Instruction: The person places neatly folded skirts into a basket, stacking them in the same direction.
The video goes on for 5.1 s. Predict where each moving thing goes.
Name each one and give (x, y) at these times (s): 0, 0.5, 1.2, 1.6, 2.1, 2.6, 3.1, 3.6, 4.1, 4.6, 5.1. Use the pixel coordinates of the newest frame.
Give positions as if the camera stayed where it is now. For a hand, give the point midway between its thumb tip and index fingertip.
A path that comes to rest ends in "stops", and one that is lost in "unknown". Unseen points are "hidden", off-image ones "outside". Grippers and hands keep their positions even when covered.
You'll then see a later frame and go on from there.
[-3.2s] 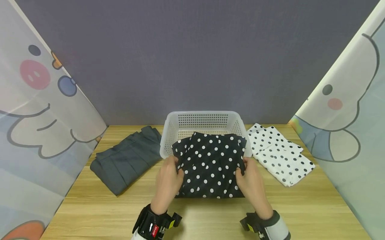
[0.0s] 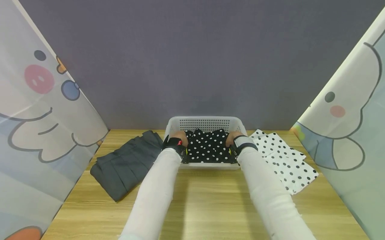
dark gray pleated skirt: (128, 165) (128, 165) (128, 165) (128, 165) (128, 165) (128, 165) (128, 165) (128, 165) (126, 163) (127, 165) (126, 174)
left hand: (183, 145) (182, 146) (187, 153) (187, 161) (174, 183) (163, 195) (149, 182) (133, 173) (130, 170) (129, 174) (126, 187)
right hand: (230, 146) (229, 146) (224, 145) (227, 164) (231, 186) (224, 192) (220, 197) (212, 204) (204, 207) stops

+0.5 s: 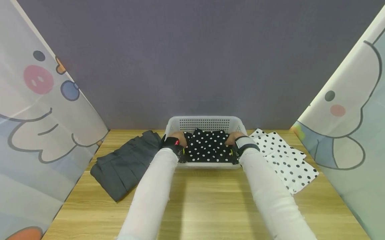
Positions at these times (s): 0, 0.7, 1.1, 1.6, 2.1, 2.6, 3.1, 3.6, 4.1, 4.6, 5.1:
dark gray pleated skirt: (128, 165) (128, 165) (128, 165) (128, 165) (128, 165) (128, 165) (128, 165) (126, 163) (127, 165) (126, 174) (129, 186)
left hand: (182, 146) (187, 153) (187, 161) (174, 183) (163, 195) (149, 182) (133, 173) (130, 170) (129, 174) (126, 188) (127, 202)
right hand: (229, 145) (224, 145) (227, 164) (231, 186) (224, 192) (221, 197) (212, 204) (204, 207) (200, 208) stops

